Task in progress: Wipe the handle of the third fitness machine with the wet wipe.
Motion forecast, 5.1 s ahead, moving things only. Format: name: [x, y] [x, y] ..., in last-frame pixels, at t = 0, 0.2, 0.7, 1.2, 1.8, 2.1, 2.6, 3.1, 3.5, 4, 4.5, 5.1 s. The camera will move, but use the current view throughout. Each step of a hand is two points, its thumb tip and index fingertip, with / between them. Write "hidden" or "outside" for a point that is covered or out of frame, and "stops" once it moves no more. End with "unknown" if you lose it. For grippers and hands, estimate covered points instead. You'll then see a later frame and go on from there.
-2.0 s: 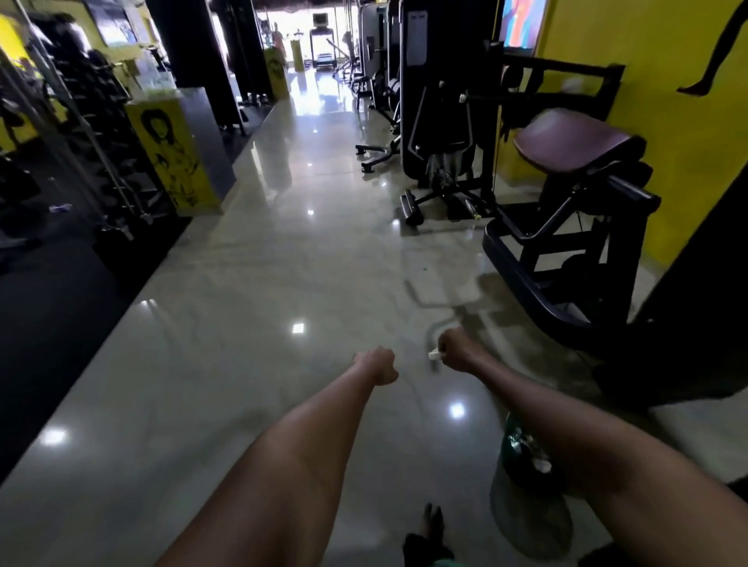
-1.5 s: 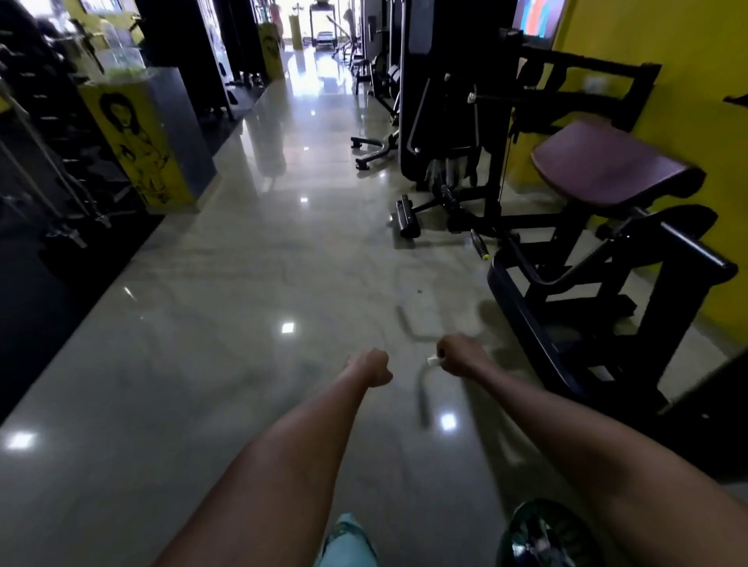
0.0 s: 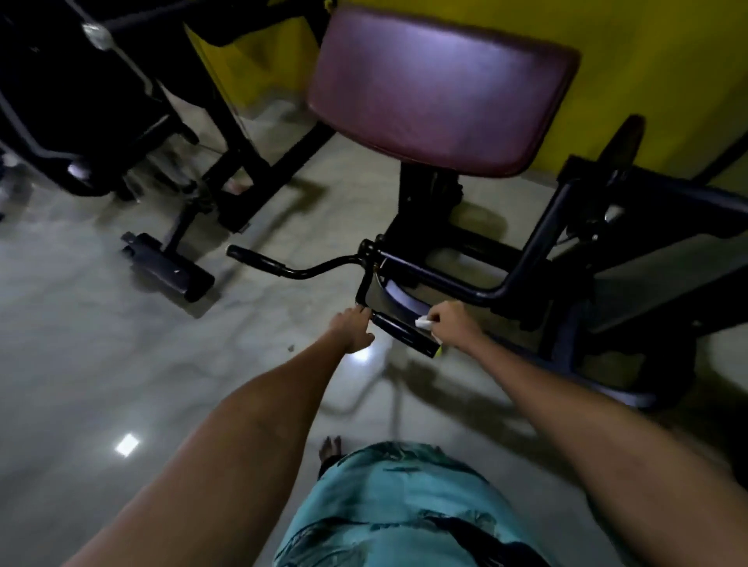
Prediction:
white wet wipe: [423, 323] [425, 324] [422, 334] [425, 336] [426, 340] [426, 340] [421, 336] [422, 340] [420, 337] [416, 331] [398, 325] [404, 325]
left hand: [370, 333]/[367, 309] [362, 320]/[362, 294] [363, 329]/[372, 303] [365, 343]/[373, 299] [372, 308]/[378, 300] [372, 308]/[380, 292] [372, 308]/[381, 292] [372, 308]/[380, 292] [373, 308]/[380, 293] stops
right hand: [421, 325]/[444, 334] [425, 328]/[426, 335] [422, 351]/[419, 336] [420, 361]/[434, 332] [430, 369]/[434, 333] [429, 371]/[436, 334] [422, 370]/[429, 331] [424, 376]/[428, 336] [409, 353]/[428, 335] [402, 335]/[424, 324] [379, 336]/[402, 321] [389, 328]/[412, 320]

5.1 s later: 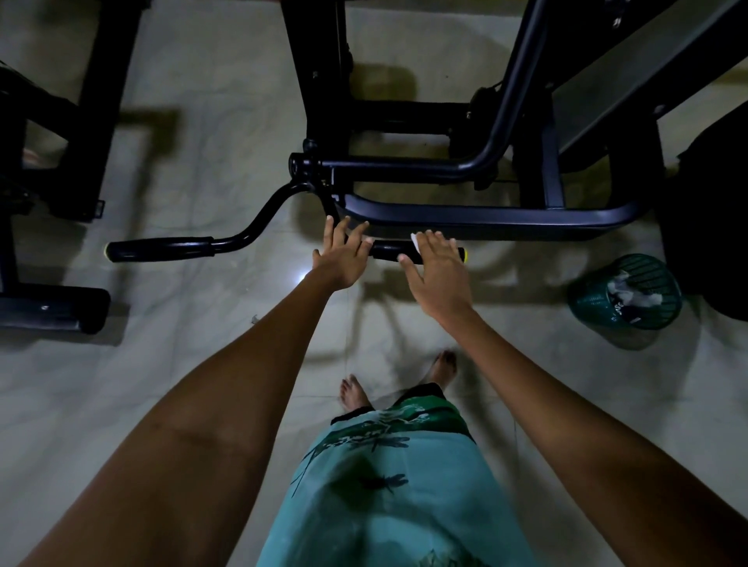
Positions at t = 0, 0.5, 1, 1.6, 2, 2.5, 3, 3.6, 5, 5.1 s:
white wet wipe: [417, 242] [394, 242] [395, 246] [374, 246] [361, 242] [388, 254] [391, 244] [411, 243] [445, 252] [451, 249]
left hand: [366, 239]/[364, 221] [358, 238]/[347, 212] [357, 240]/[358, 224] [349, 236]/[354, 223] [350, 230]/[357, 222] [350, 232]/[358, 223] [354, 236]/[359, 228] [354, 238]/[360, 233] [356, 234]/[358, 226] [356, 235]/[356, 224]
right hand: [403, 254]/[420, 231] [379, 275]/[396, 228] [389, 284]/[396, 237] [374, 300]/[376, 238] [357, 284]/[358, 231] [398, 297]/[382, 256] [390, 292]/[389, 241] [402, 287]/[413, 237] [436, 261]/[450, 237] [452, 259]/[452, 240]

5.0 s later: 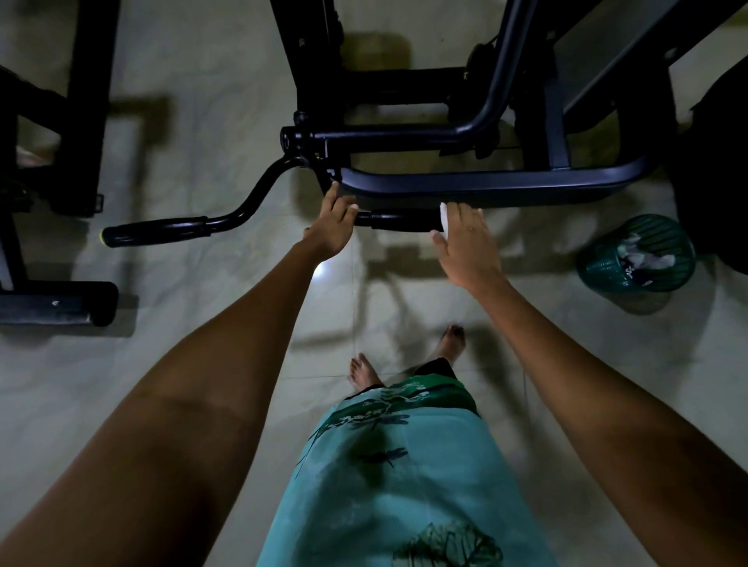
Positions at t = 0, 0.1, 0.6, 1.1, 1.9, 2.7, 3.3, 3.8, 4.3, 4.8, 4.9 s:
white wet wipe: [445, 217] [451, 215] [459, 237] [441, 240] [312, 306] [179, 292] [179, 201] [174, 219] [168, 217] [153, 218] [163, 220]
left hand: [353, 206]/[355, 197] [353, 206]/[353, 195] [362, 221]/[352, 201] [356, 258]/[347, 230] [244, 370]/[235, 359] [110, 334]/[104, 305] [115, 265]/[87, 215] [130, 264]/[112, 217] [138, 272]/[113, 217] [135, 246]/[125, 210] [135, 245]/[125, 208]
right hand: [436, 228]/[449, 201] [453, 224]/[452, 204] [457, 235]/[452, 222] [442, 242]/[429, 238] [300, 301]/[314, 307] [180, 290]/[188, 302] [185, 202]/[183, 191] [172, 247]/[184, 211] [160, 248]/[176, 210] [159, 247]/[158, 206] [174, 254]/[163, 212]

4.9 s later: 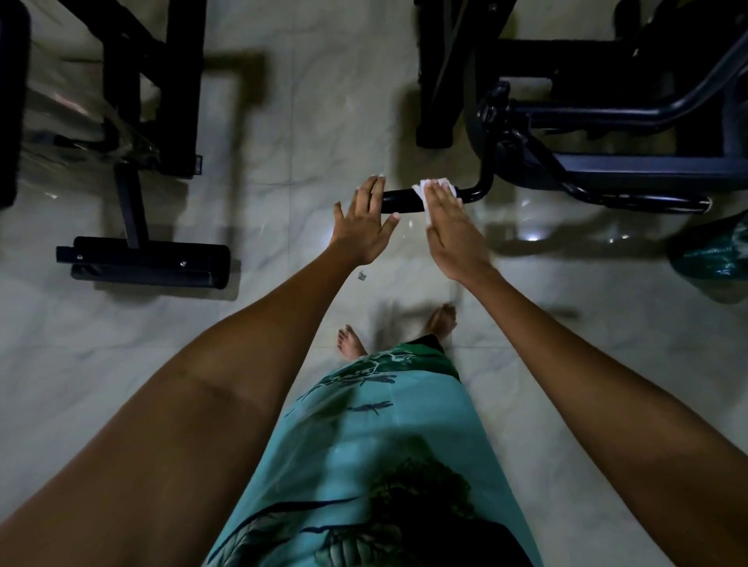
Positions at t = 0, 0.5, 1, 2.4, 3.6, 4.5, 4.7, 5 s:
white wet wipe: [430, 189] [427, 185] [429, 188] [409, 196] [400, 198] [450, 142] [475, 114] [503, 113]
left hand: [394, 212]/[378, 175] [397, 213]/[378, 174] [399, 213]/[377, 174] [375, 212]/[370, 185] [370, 229]/[368, 185] [373, 164]/[382, 122] [390, 130]/[404, 93] [429, 98]/[441, 81]
right hand: [435, 224]/[431, 181] [426, 224]/[437, 171] [416, 250]/[427, 186] [413, 233]/[415, 172] [401, 205]/[402, 174] [453, 146]/[453, 155] [473, 115]/[480, 134] [502, 118]/[505, 126]

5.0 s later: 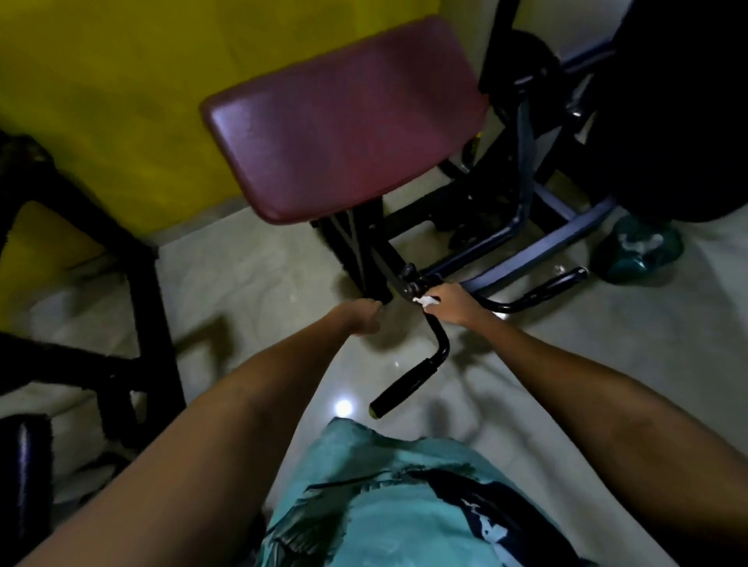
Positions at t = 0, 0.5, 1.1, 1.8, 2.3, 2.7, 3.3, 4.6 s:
white wet wipe: [425, 302] [460, 318] [423, 377] [388, 396] [396, 393] [398, 393] [387, 392] [380, 398]
left hand: [375, 322]/[375, 304] [411, 297]/[414, 292] [408, 328]/[412, 325] [410, 342]/[449, 351] [420, 353]/[450, 361] [423, 359]/[454, 369] stops
right hand: [427, 306]/[432, 306] [457, 320]/[462, 333] [415, 383]/[424, 378] [377, 394]/[406, 402] [387, 385]/[407, 406] [393, 373]/[408, 407] [379, 362]/[391, 406] [379, 362]/[385, 402]

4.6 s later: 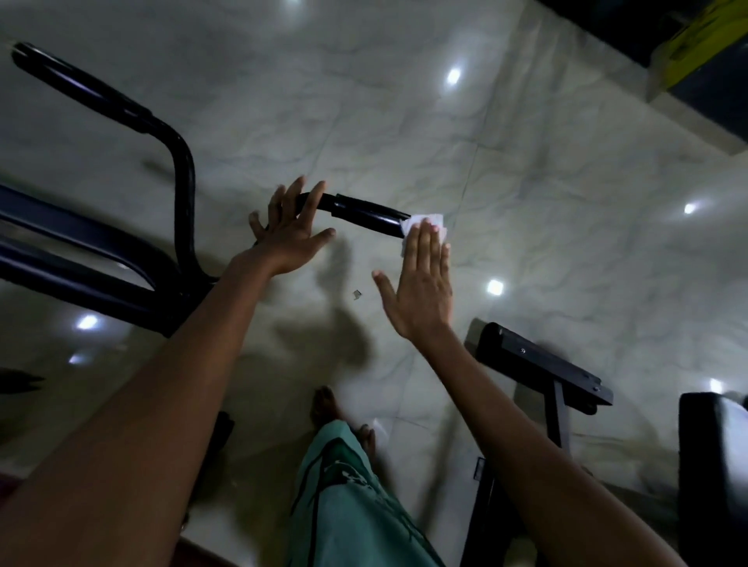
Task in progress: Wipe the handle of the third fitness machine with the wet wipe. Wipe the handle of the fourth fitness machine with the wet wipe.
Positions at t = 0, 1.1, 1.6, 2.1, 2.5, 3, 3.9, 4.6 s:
white wet wipe: [423, 228] [405, 212] [364, 215] [357, 202] [398, 216] [430, 227] [589, 254] [729, 233]
left hand: [331, 229]/[321, 179] [330, 238]/[324, 179] [327, 237]/[320, 176] [326, 236]/[321, 178] [327, 239]/[321, 180] [326, 249]/[319, 185] [484, 265]/[459, 261] [667, 198]/[643, 201]
right hand: [379, 265]/[420, 223] [383, 240]/[414, 203] [354, 267]/[358, 222] [348, 246]/[358, 198] [406, 220]/[401, 194] [433, 231]/[421, 237] [597, 275]/[585, 273] [733, 241]/[721, 252]

